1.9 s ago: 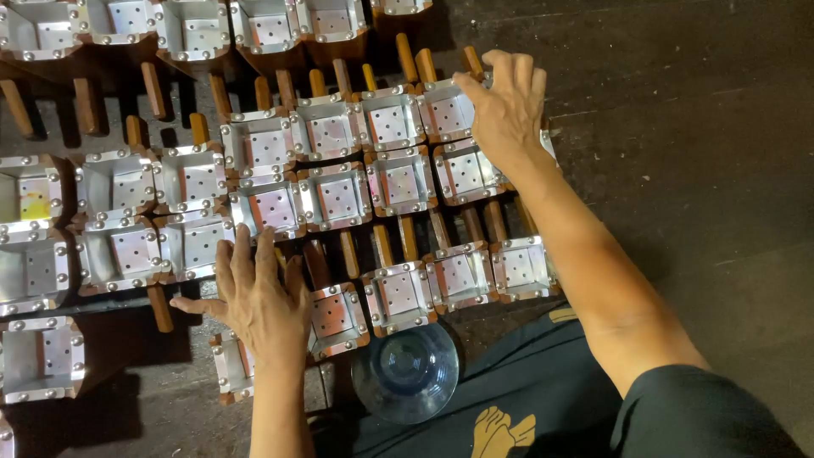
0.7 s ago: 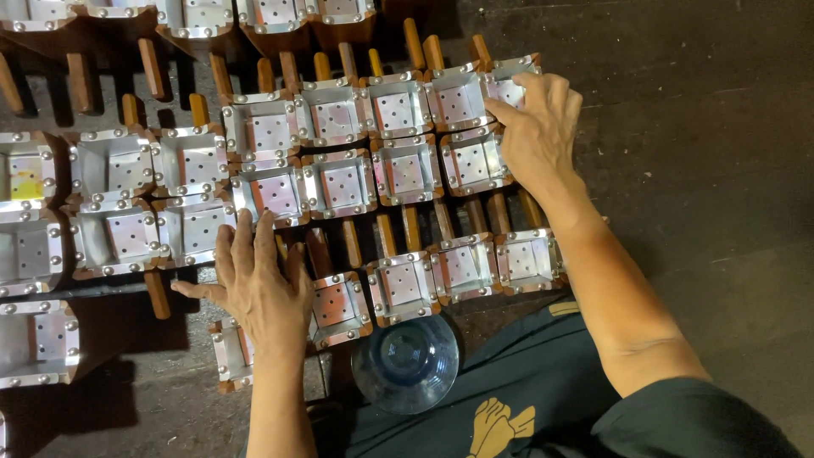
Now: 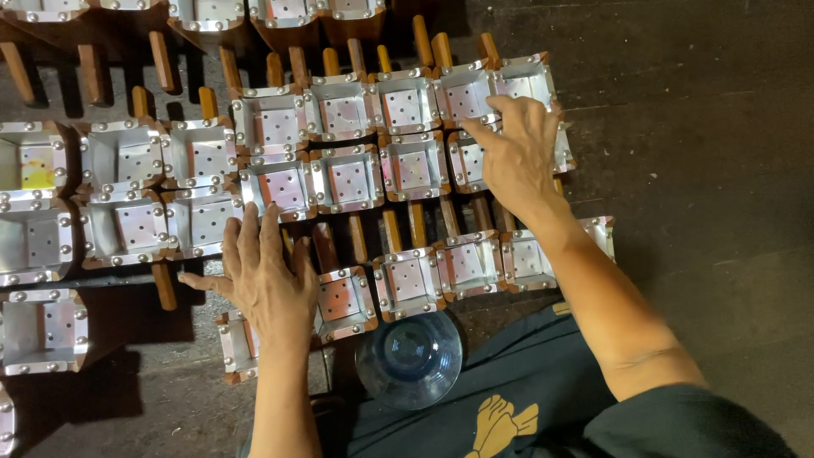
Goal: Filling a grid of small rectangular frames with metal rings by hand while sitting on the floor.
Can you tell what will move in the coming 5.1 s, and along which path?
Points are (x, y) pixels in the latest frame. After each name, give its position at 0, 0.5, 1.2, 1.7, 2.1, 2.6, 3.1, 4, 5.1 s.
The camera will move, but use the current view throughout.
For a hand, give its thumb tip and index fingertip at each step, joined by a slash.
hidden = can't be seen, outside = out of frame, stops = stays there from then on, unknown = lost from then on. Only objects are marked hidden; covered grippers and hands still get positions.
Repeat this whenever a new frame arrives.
clear blue glass bowl: (408, 355) (408, 355) (408, 355) (408, 355) (408, 362) (412, 344) (434, 375) (415, 341) (415, 341)
left hand: (302, 239)/(274, 208) (302, 241)/(273, 209) (297, 241)/(272, 209) (302, 253)/(269, 225) (314, 306)/(288, 276) (419, 398)/(391, 369) outside (373, 289)/(371, 270) (341, 194)/(334, 174)
right hand: (498, 138)/(463, 122) (479, 119)/(444, 107) (473, 96)/(441, 99) (458, 326)/(431, 323) (443, 353)/(433, 351) (444, 356)/(439, 345) (490, 396)/(487, 391) (559, 188)/(534, 182) (441, 130)/(417, 127)

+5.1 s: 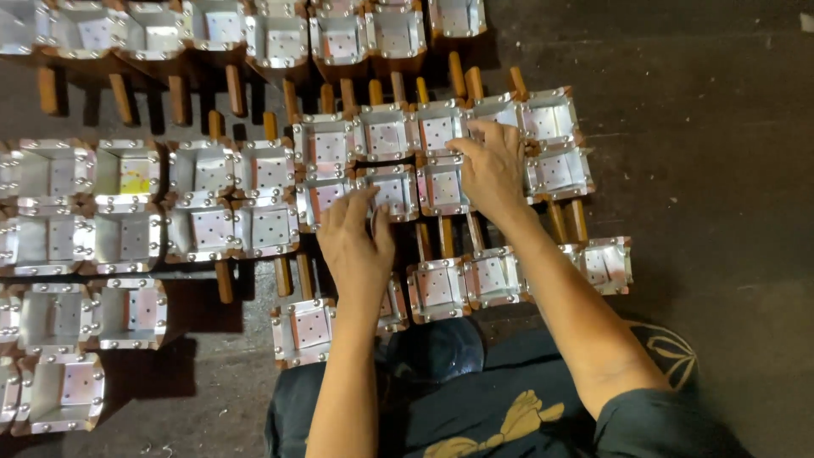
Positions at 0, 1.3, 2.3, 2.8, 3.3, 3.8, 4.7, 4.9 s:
right hand: (470, 154)/(449, 151) (447, 126)/(425, 129) (486, 106)/(455, 91) (486, 127)/(460, 117) (475, 152)/(453, 160) (461, 160)/(434, 161) (436, 150)/(404, 150) (431, 147)/(408, 146)

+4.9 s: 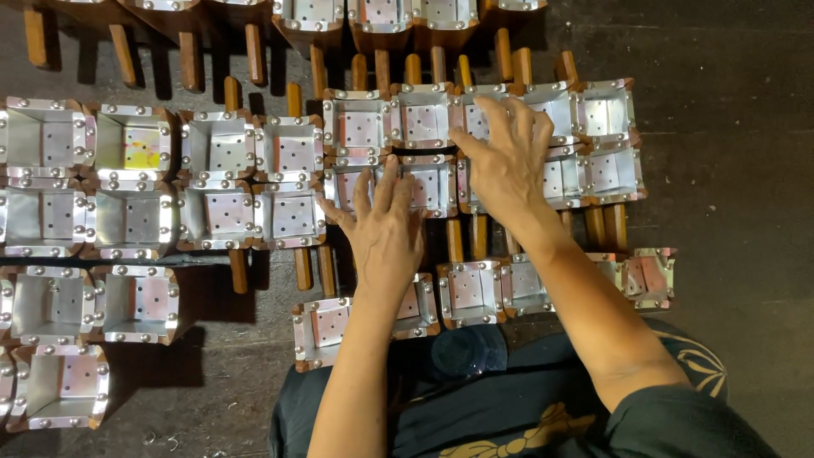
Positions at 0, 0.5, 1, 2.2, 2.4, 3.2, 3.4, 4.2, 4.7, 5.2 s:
left hand: (411, 218)/(411, 184) (419, 213)/(409, 178) (416, 218)/(407, 181) (414, 212)/(408, 180) (417, 217)/(406, 178) (414, 216)/(409, 183) (411, 219)/(406, 182) (418, 208)/(412, 176) (386, 201)/(364, 170) (383, 201)/(365, 173)
right hand: (480, 140)/(454, 137) (481, 126)/(449, 101) (467, 106)/(429, 89) (440, 146)/(390, 128) (433, 136)/(405, 134) (455, 154)/(418, 151) (458, 190)/(428, 177) (506, 364)/(483, 346) (473, 236)/(448, 219) (421, 150)/(391, 146)

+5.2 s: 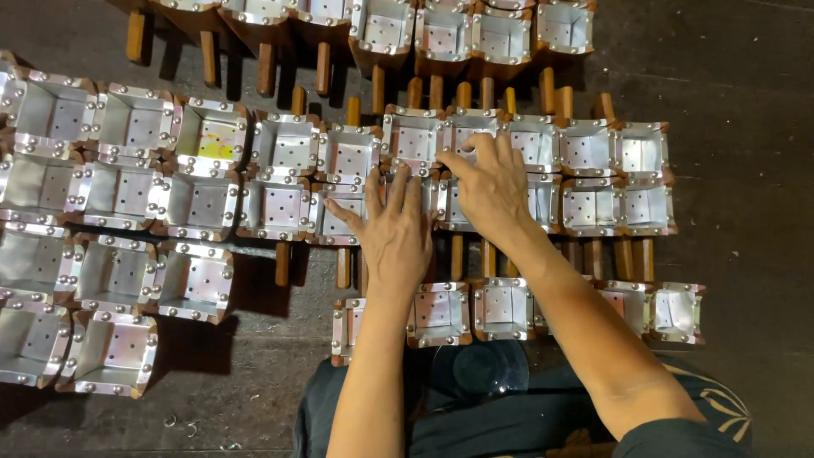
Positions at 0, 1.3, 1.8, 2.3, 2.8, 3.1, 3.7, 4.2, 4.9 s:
left hand: (430, 212)/(416, 184) (414, 220)/(415, 175) (411, 219)/(415, 174) (412, 217)/(413, 175) (418, 212)/(413, 174) (409, 225)/(414, 174) (389, 201)/(377, 172) (383, 206)/(379, 174) (376, 217)/(362, 189)
right hand: (470, 168)/(441, 162) (454, 131)/(423, 111) (445, 116)/(417, 100) (435, 126)/(402, 113) (428, 139)/(380, 115) (411, 147)/(379, 147) (431, 166)/(402, 168) (453, 164)/(424, 170) (518, 373)/(495, 366)

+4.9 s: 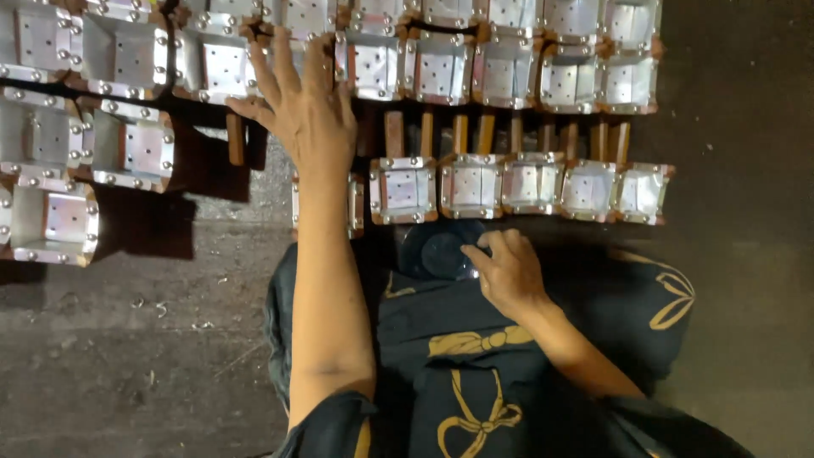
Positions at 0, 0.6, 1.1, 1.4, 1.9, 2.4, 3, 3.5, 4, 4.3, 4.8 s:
left hand: (338, 83)/(318, 39) (337, 100)/(291, 58) (336, 97)/(283, 52) (336, 99)/(282, 44) (336, 102)/(283, 47) (334, 105)/(285, 47) (334, 104)/(278, 46) (336, 96)/(271, 44) (314, 88)/(267, 42) (292, 99)/(261, 44) (294, 97)/(261, 47)
right hand: (486, 253)/(464, 246) (489, 277)/(477, 270) (442, 72)/(417, 52) (428, 73)/(402, 50) (435, 98)/(401, 88) (393, 97)/(359, 96) (372, 76)/(340, 69) (377, 36)/(341, 35) (348, 17)/(327, 24) outside outside

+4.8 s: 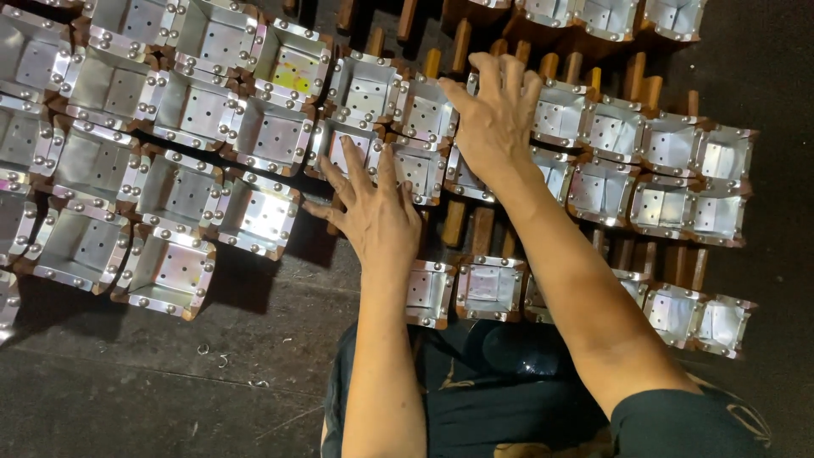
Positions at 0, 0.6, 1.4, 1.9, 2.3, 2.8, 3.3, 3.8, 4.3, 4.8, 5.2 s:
left hand: (403, 188)/(389, 145) (401, 189)/(390, 148) (403, 187)/(389, 149) (402, 189)/(389, 149) (400, 189)/(389, 149) (398, 186)/(389, 148) (398, 177)/(389, 143) (401, 198)/(383, 158) (395, 208)/(383, 164) stops
right hand: (476, 104)/(442, 83) (463, 98)/(421, 78) (458, 151)/(420, 126) (441, 128)/(397, 113) (447, 114)/(406, 83) (531, 360)/(512, 355) (544, 362)/(532, 349) (556, 320)/(532, 317) (463, 153)/(434, 145) (459, 157)/(429, 153) (441, 155)/(408, 145)

